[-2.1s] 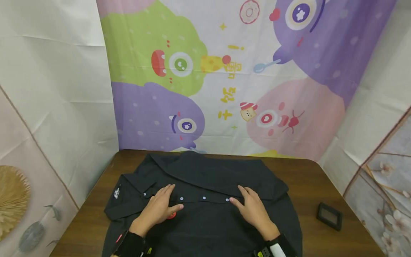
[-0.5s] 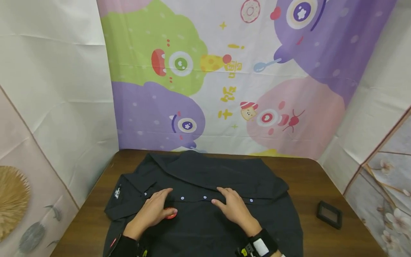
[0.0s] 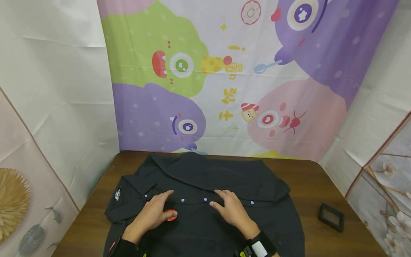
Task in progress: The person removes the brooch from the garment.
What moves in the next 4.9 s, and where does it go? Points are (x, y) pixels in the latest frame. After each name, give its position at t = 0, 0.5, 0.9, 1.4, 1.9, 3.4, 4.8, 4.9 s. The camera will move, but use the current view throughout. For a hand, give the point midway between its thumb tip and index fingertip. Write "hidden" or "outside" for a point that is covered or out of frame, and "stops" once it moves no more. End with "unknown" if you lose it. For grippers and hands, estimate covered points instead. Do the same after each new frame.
left hand: (175, 199) (177, 201) (176, 201) (174, 202) (173, 203) (170, 209) stops
right hand: (210, 193) (208, 192) (204, 193) (201, 195) (198, 196) (188, 198) (182, 202) (181, 202)

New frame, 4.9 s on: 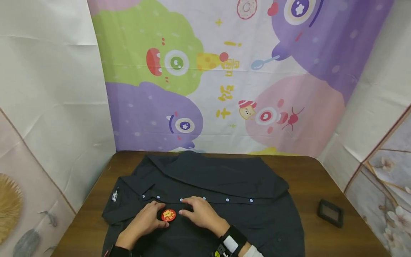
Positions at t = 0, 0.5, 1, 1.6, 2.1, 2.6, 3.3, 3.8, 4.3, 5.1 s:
right hand: (179, 202) (177, 206) (174, 207) (172, 209) (170, 212) (170, 213) stops

